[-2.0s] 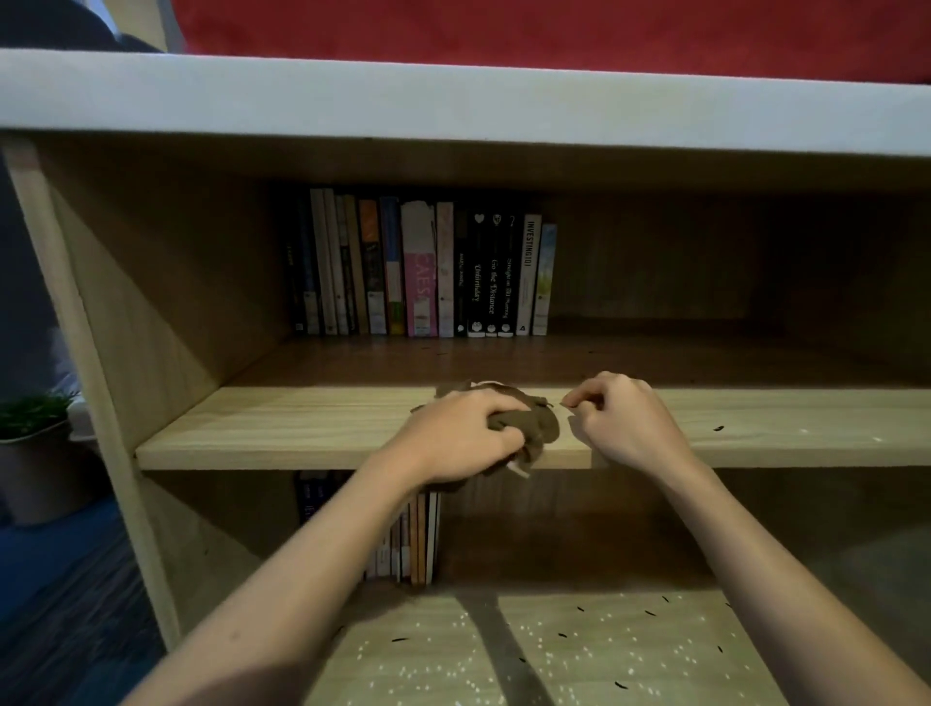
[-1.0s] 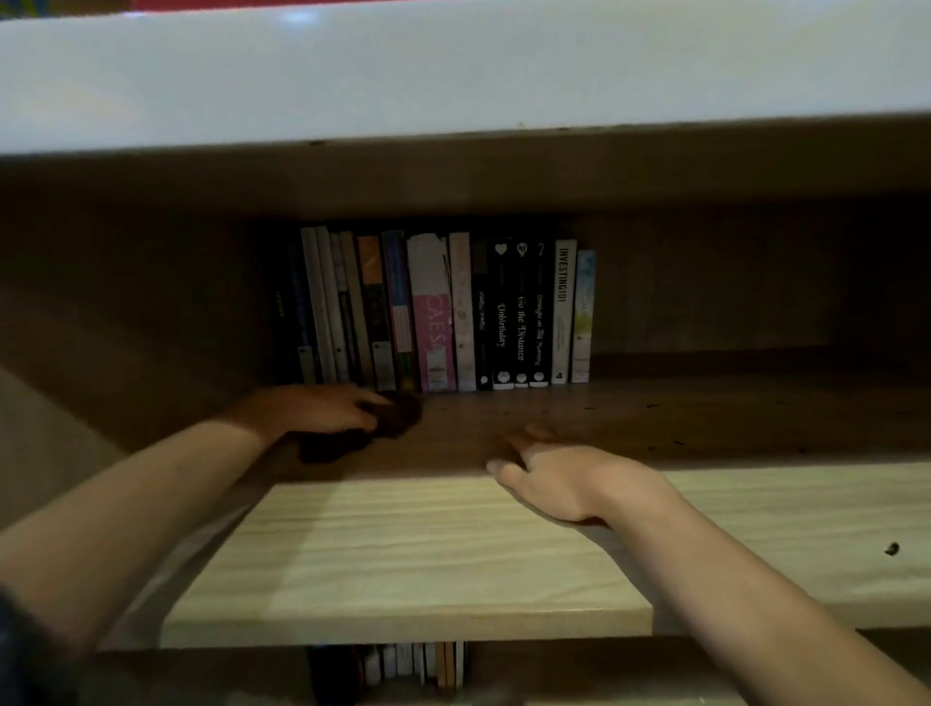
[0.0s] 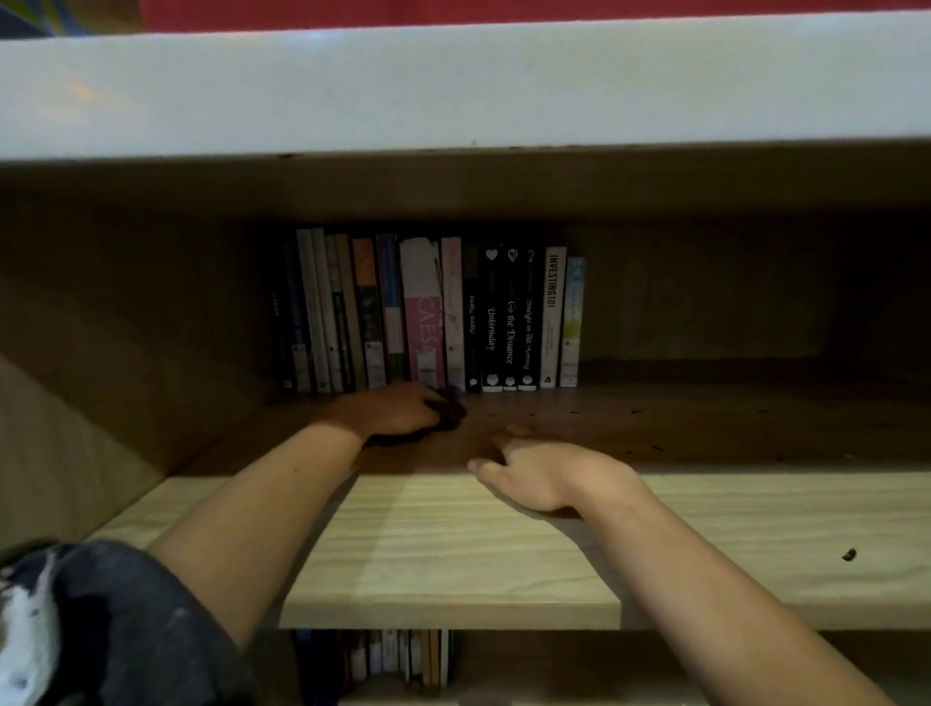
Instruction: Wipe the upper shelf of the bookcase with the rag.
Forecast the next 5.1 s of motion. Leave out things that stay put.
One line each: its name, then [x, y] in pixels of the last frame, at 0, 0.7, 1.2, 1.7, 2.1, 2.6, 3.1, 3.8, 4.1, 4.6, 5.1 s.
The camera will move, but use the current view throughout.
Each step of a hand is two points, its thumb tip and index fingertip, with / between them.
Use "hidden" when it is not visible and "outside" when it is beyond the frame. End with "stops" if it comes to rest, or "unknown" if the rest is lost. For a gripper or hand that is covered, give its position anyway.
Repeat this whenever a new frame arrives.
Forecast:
olive-brown rag: [436, 415] [491, 444] [505, 426] [555, 417] [555, 413] [579, 427] [587, 428] [595, 530] [535, 540] [532, 549] [642, 581]
left hand: [451, 422]/[460, 412] [481, 448]/[508, 439] [509, 427]/[523, 429] [566, 422]/[568, 418] [568, 419]/[567, 410] [572, 434]/[602, 425] [592, 439]/[608, 434] [587, 465]/[601, 439] [489, 491]/[504, 466] [492, 496]/[505, 477] [512, 492]/[528, 467]
right hand: [465, 461]/[487, 447] [576, 484]/[587, 465] [580, 483]/[588, 463] [620, 473]/[620, 468] [656, 508]/[650, 492] [654, 512]/[650, 494] [661, 510]/[651, 493] [735, 448]/[686, 451] [490, 487]/[549, 487] [514, 528]/[514, 509] [646, 572]/[612, 526]

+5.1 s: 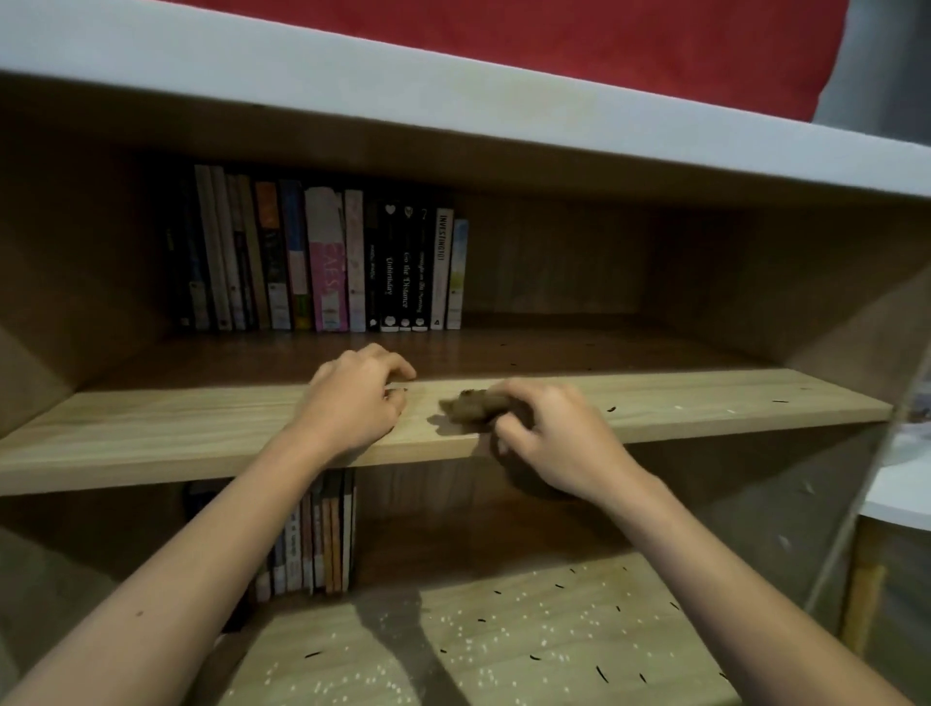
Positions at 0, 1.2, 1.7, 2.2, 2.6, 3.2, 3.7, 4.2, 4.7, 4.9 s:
olive-brown rag: [487, 410] [581, 399] [603, 400] [717, 381] [620, 410] [629, 350] [639, 419] [628, 411] [613, 363] [558, 372]
left hand: [407, 382]/[419, 368] [551, 421]/[536, 391] [551, 421]/[537, 391] [554, 397]/[538, 394] [559, 395]/[551, 388] [560, 393]/[554, 384] [552, 395]/[550, 388] [536, 384]/[547, 382] [489, 345]/[490, 350] [499, 360]/[488, 343]
right hand: [491, 409]/[473, 389] [582, 397]/[575, 390] [603, 396]/[594, 391] [721, 348]/[697, 337] [625, 403]/[603, 407] [628, 335]/[619, 340] [639, 401]/[619, 411] [625, 392]/[604, 388] [601, 315]/[578, 318] [537, 352]/[538, 366]

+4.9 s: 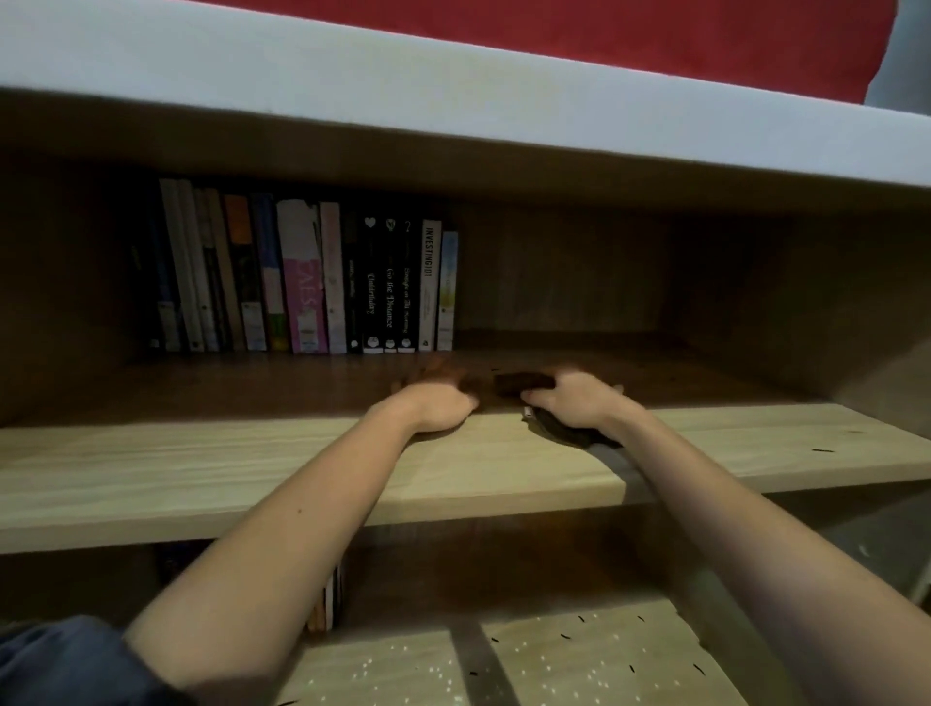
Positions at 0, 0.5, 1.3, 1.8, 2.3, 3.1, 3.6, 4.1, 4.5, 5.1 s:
olive-brown rag: [547, 408] [561, 416] [573, 420] [531, 408] [513, 375] [544, 393] [566, 466] [594, 560] [625, 526] [749, 467]
left hand: [479, 392]/[472, 370] [486, 400]/[468, 384] [487, 403]/[469, 393] [475, 377]/[467, 385] [490, 385]/[477, 362] [492, 383]/[479, 372] [518, 412]/[525, 400] [536, 443]/[540, 420] [538, 445]/[540, 420] [645, 418]/[628, 394]
right hand: [524, 384]/[527, 398] [527, 393]/[524, 407] [527, 392]/[513, 399] [511, 396]/[496, 400] [497, 358]/[487, 355] [514, 374]/[491, 377] [553, 454]/[526, 458] [574, 509]/[540, 492] [642, 459]/[619, 421] [746, 413]/[718, 381]

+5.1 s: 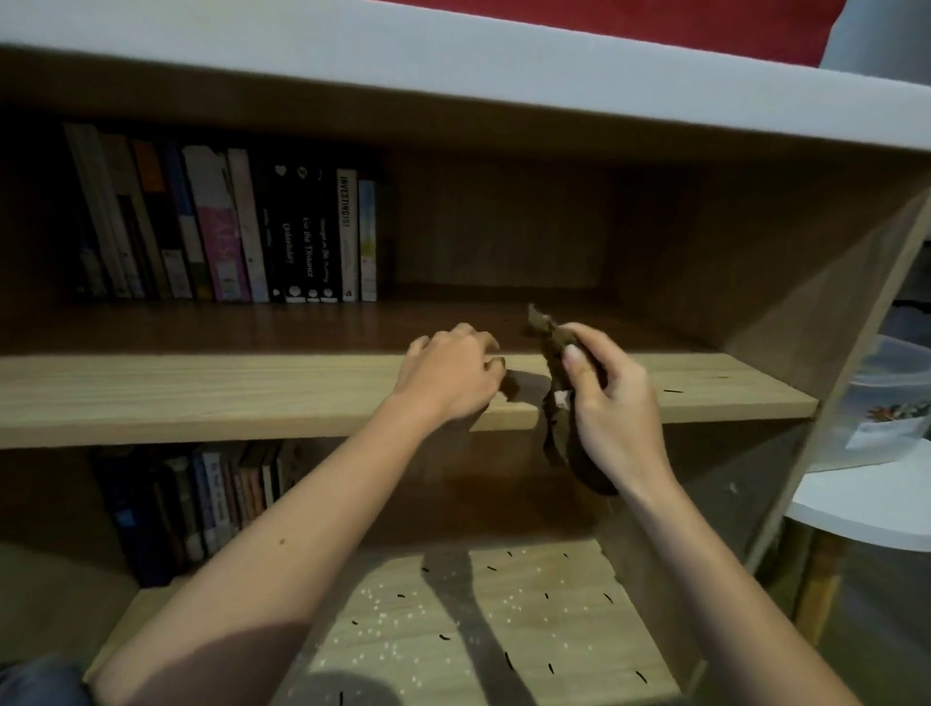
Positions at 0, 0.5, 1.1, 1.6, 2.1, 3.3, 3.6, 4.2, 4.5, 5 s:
olive-brown rag: [564, 396] [680, 372] [656, 395] [707, 387] [643, 398] [677, 366] [717, 369] [688, 402] [709, 413] [630, 364]
left hand: [503, 356]/[501, 336] [540, 360]/[529, 351] [609, 370]/[609, 362] [609, 375]/[610, 366] [611, 372]/[609, 360] [634, 366]/[629, 353] [635, 367]/[629, 354] [638, 332]/[626, 322] [722, 348]/[680, 333] [671, 336]/[657, 308]
right hand: [564, 347]/[547, 318] [679, 293]/[660, 262] [649, 378]/[643, 378] [698, 372]/[692, 378] [643, 380]/[638, 373] [675, 354]/[662, 350] [717, 352]/[702, 354] [676, 336]/[637, 350] [745, 373]/[722, 369] [742, 363]/[719, 356]

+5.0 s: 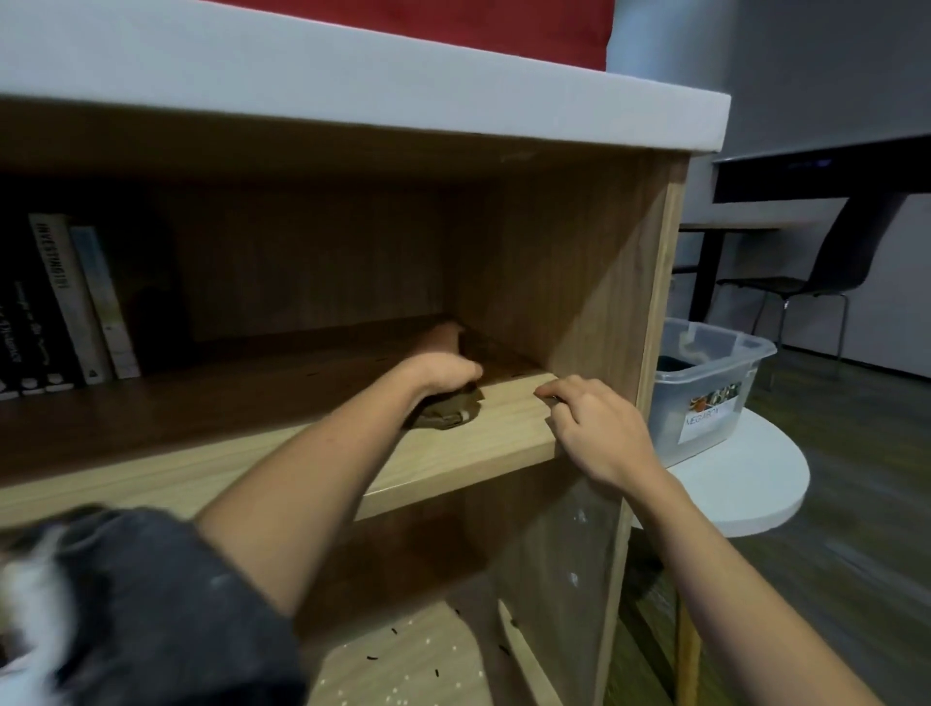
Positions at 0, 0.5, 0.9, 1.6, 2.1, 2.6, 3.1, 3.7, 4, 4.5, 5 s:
olive-brown rag: [448, 406] [478, 398] [467, 395] [477, 395] [454, 400] [429, 396] [440, 432] [471, 421] [472, 377] [434, 375] [407, 383]
left hand: [482, 369]/[470, 337] [515, 381]/[515, 371] [499, 369]/[502, 379] [496, 377]/[498, 390] [490, 380]/[502, 391] [471, 376]/[476, 386] [496, 410]/[506, 403] [259, 393]/[245, 410] [268, 412]/[255, 414] stops
right hand: [549, 391]/[532, 383] [551, 396]/[534, 388] [550, 396]/[533, 389] [551, 397]/[532, 390] [548, 396]/[535, 392] [551, 398]/[534, 391] [552, 390]/[537, 391] [450, 399]/[474, 389] [421, 363]/[455, 375] [402, 359]/[404, 371] [382, 374]/[386, 380]

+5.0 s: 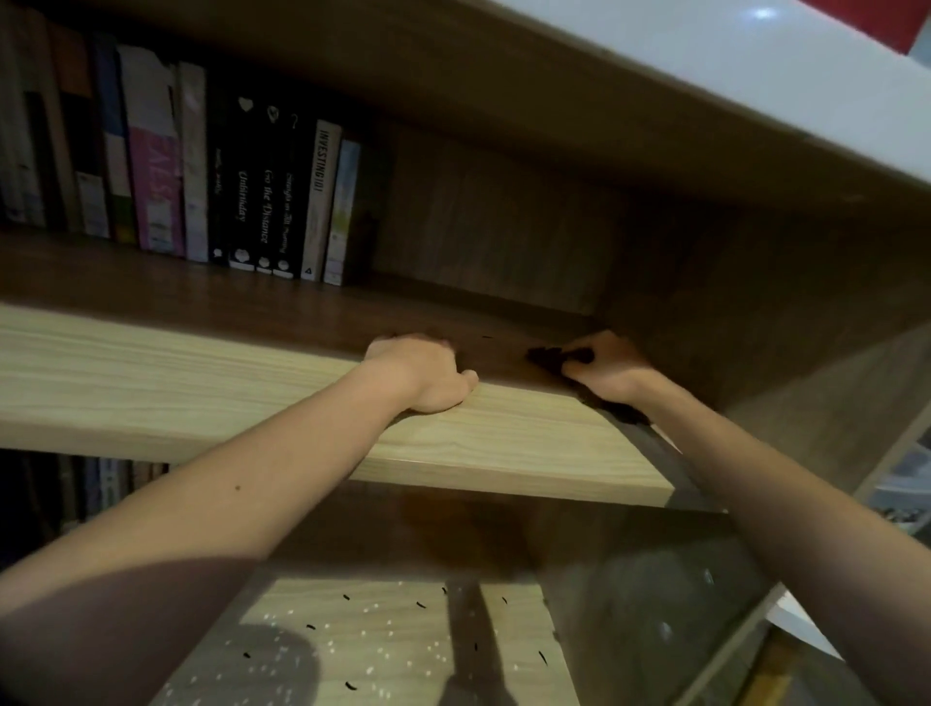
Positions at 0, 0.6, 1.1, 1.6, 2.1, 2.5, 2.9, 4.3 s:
olive-brown rag: [579, 378] [570, 368] [546, 376] [507, 351] [480, 421] [589, 414] [460, 482] [607, 372]
left hand: [476, 366]/[445, 362] [457, 359]/[458, 354] [458, 359]/[458, 349] [436, 332]/[439, 330] [391, 356]/[394, 345] [386, 372]/[388, 369] [382, 372]/[387, 375] [447, 339]/[429, 336]
right hand: [559, 361]/[557, 368] [556, 350]/[539, 353] [536, 359]/[515, 359] [496, 330]/[471, 326] [498, 426]/[452, 432] [579, 367]/[536, 360] [476, 461]/[431, 456] [571, 332]/[585, 352]

